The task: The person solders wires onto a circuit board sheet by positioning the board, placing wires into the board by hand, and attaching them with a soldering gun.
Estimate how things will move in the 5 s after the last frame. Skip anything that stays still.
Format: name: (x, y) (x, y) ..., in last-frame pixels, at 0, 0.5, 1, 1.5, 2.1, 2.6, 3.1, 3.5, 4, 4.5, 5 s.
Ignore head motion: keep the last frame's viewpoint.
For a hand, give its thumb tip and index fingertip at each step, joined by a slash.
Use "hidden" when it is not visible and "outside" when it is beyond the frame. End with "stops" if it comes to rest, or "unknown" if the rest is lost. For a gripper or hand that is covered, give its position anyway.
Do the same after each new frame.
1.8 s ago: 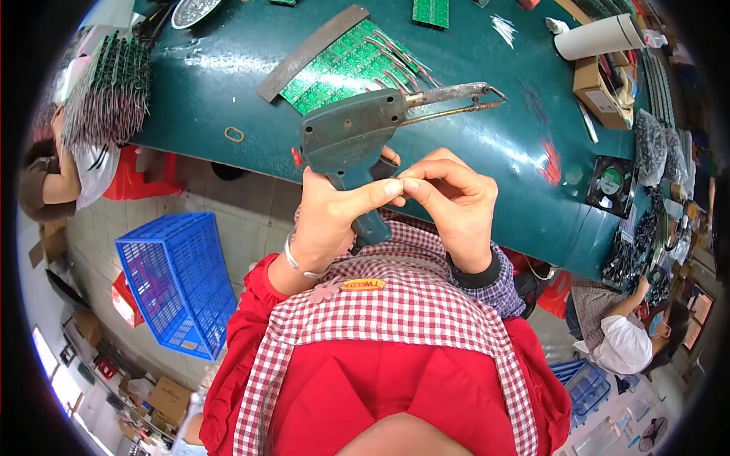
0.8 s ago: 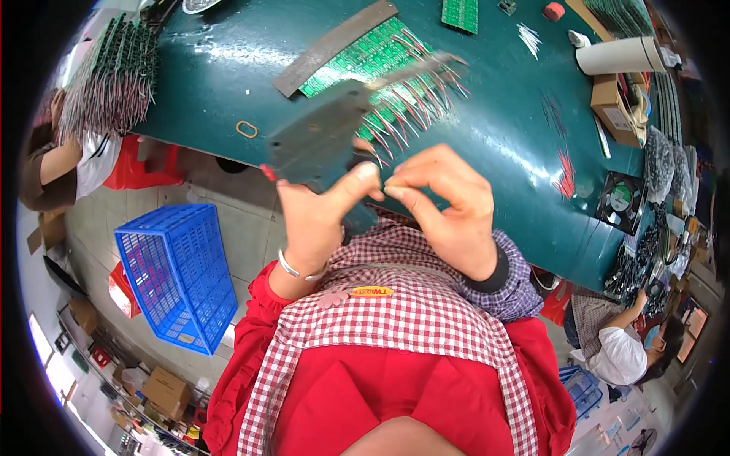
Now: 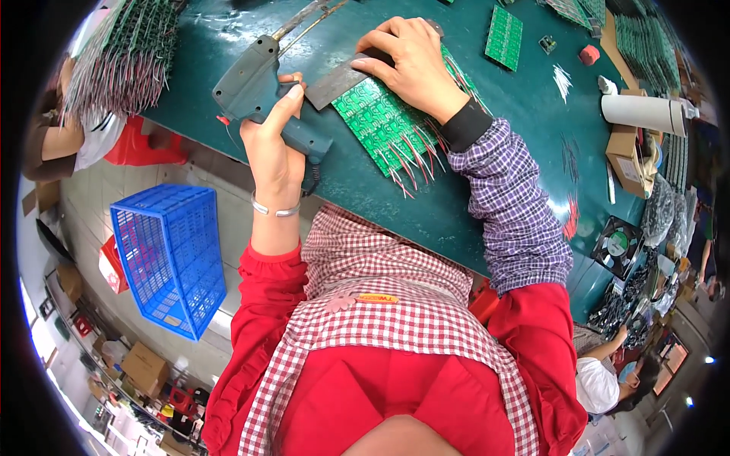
dark green soldering gun: (251, 83) (254, 92) (271, 113) (275, 121) (279, 131) (277, 132) (257, 149) (289, 160) (288, 188) (282, 180) (286, 178)
green circuit board sheet with wires: (386, 117) (390, 127) (405, 144) (418, 156) (433, 139) stops
flat gray metal bar: (356, 68) (364, 73) (384, 87) (401, 98) stops
left hand: (295, 89)/(280, 74) (303, 99)/(288, 86) (324, 126)/(306, 107) unknown
right hand: (355, 64)/(362, 52) (356, 72)/(361, 59) (368, 93)/(375, 78) (384, 106)/(390, 89) (494, 116)/(488, 106) (486, 107)/(480, 91) (549, 148)/(544, 137) (558, 230)/(561, 233) (535, 146)/(535, 136) (492, 125)/(469, 101) (491, 127)/(468, 103)

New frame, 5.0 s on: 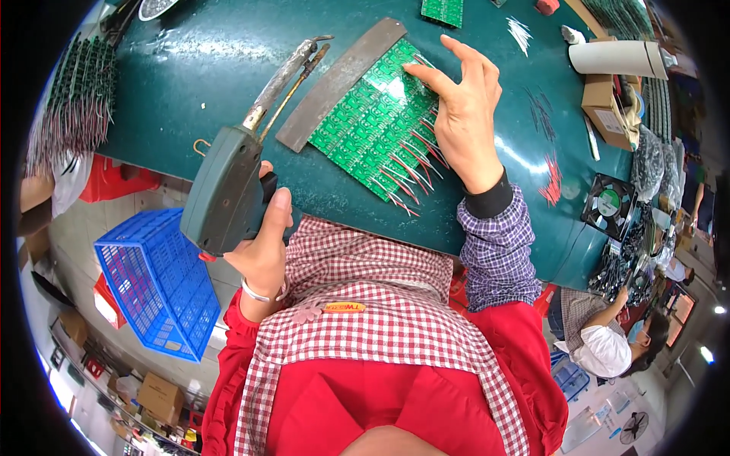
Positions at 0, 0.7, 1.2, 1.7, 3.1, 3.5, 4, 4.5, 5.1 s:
dark green soldering gun: (225, 188) (225, 190) (226, 191) (227, 189) (203, 196) (218, 185) (227, 202) (227, 210) (229, 198)
left hand: (284, 193)/(246, 161) (282, 194)/(247, 162) (280, 195)/(241, 163) (281, 195)/(236, 162) (259, 200)/(222, 164) (276, 195)/(244, 157) (283, 213)/(246, 176) (280, 222)/(245, 186) (284, 215)/(257, 177)
right hand: (446, 95)/(414, 72) (428, 103)/(393, 89) (416, 112)/(376, 105) (411, 114)/(373, 108) (514, 151)/(515, 136) (540, 195)/(547, 190) (547, 190)/(550, 191) (549, 190)/(552, 192) (554, 197)/(555, 197)

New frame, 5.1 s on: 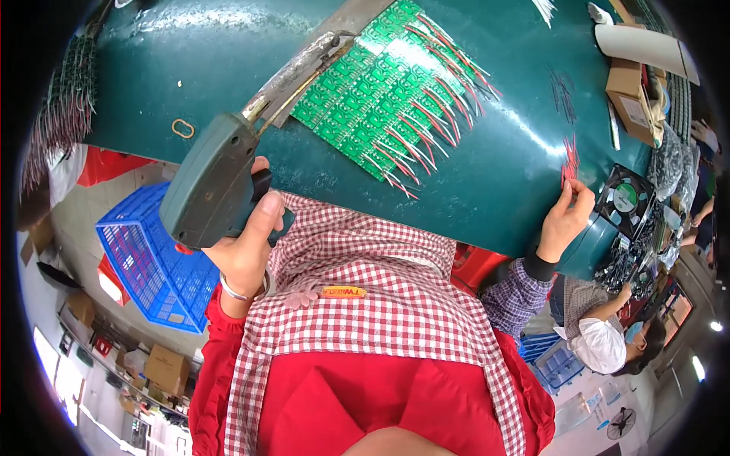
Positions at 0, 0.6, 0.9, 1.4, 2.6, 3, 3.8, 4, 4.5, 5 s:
dark green soldering gun: (212, 180) (217, 220) (241, 257) (261, 260) (264, 262) (270, 257) (250, 254) (239, 232) (244, 189) (244, 185)
short red wire: (568, 178) (585, 183) (377, 163) (366, 165) (364, 163) (366, 163) (373, 165) (370, 165) (389, 198) (389, 198)
left hand: (271, 196)/(242, 155) (272, 234)/(246, 196) (278, 268)/(259, 238) (292, 273)/(280, 253) (296, 273)/(284, 258) (297, 269)/(288, 254) (287, 258)/(269, 232) (274, 237)/(258, 209) (284, 197)/(264, 162) (285, 190)/(266, 157)
right hand: (569, 183)/(570, 182) (579, 184)/(580, 182) (393, 163)/(400, 162) (386, 161)/(388, 162) (379, 162)/(385, 164) (382, 160)/(386, 162) (376, 167)/(384, 170) (375, 164)/(382, 168) (534, 15)/(539, 13) (537, 11)/(542, 11)

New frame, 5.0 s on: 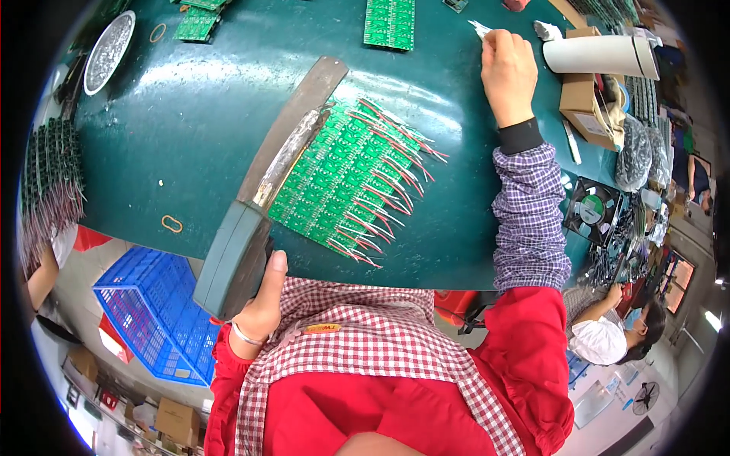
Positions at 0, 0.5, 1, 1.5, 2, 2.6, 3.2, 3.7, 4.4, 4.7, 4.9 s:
dark green soldering gun: (234, 256) (234, 256) (216, 254) (250, 264) (262, 266) (256, 273) (269, 265) (269, 267) (247, 260) (75, 216) (52, 181)
short white wire: (481, 34) (489, 62) (436, 94) (365, 157) (363, 158) (363, 158) (363, 158) (362, 157) (361, 155) (367, 160) (366, 159)
left hand: (270, 256)/(249, 230) (270, 258)/(251, 234) (269, 268)/(247, 233) (282, 276)/(269, 250) (290, 276)/(279, 256) (288, 279)/(276, 261) (293, 276)/(283, 256) (292, 278)/(283, 260) (280, 270)/(264, 251) (120, 185)/(90, 176) (85, 155)/(77, 158)
right hand: (486, 41)/(490, 41) (509, 66)/(504, 62) (459, 109)/(455, 104) (383, 170)/(377, 155) stops

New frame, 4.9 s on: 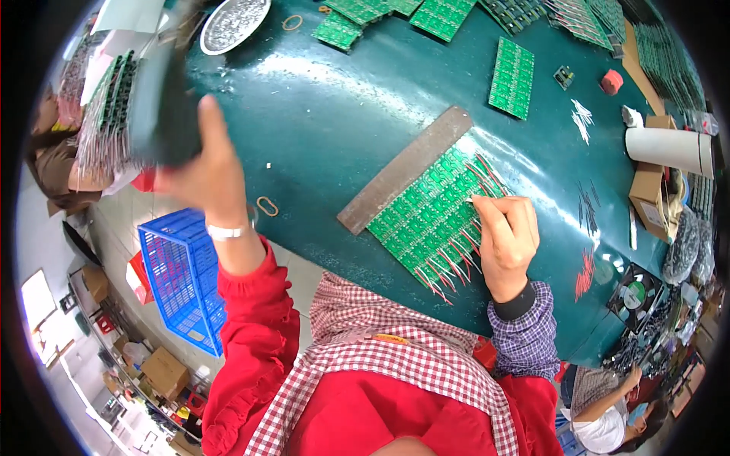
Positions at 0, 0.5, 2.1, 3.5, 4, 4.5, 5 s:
dark green soldering gun: (163, 103) (234, 166) (347, 264) (334, 268) (335, 271) stops
short white wire: (470, 199) (475, 198) (468, 201) (460, 212) stops
left hand: (211, 97)/(199, 96) (288, 187)/(258, 149) (366, 281)/(364, 262) (356, 286)/(351, 268) stops
right hand: (484, 213)/(480, 198) (483, 214)/(484, 199) (475, 219)/(474, 205) (469, 228)/(469, 217) stops

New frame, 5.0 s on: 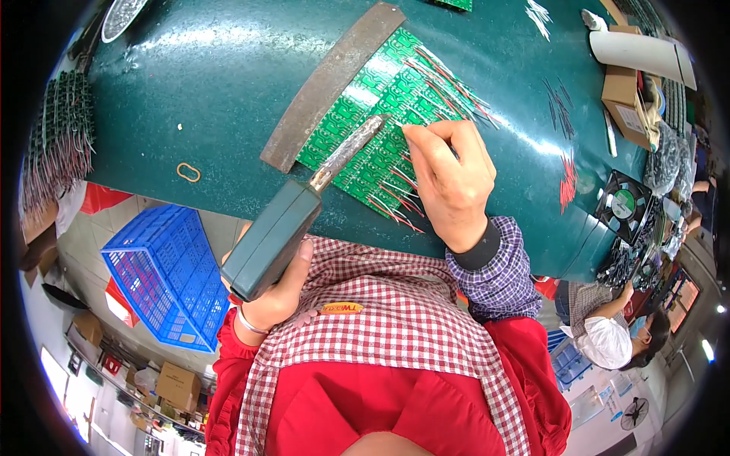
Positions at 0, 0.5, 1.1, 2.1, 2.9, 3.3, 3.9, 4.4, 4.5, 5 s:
dark green soldering gun: (274, 236) (268, 239) (272, 244) (269, 247) (265, 251) (272, 253) (271, 254) (275, 253) (277, 254) (267, 254)
left hand: (303, 250)/(292, 227) (301, 253)/(287, 230) (300, 254)/(291, 236) (302, 261)/(288, 241) (297, 262)/(284, 245) (298, 262)/(287, 246) (299, 266)/(289, 249) (299, 265)/(291, 249) (300, 265)/(292, 248) (300, 267)/(286, 246)
right hand: (414, 142)/(414, 128) (433, 163)/(438, 148) (403, 151)/(404, 141) (404, 148)/(407, 138) (396, 160)/(399, 149) (392, 150)/(397, 142) stops

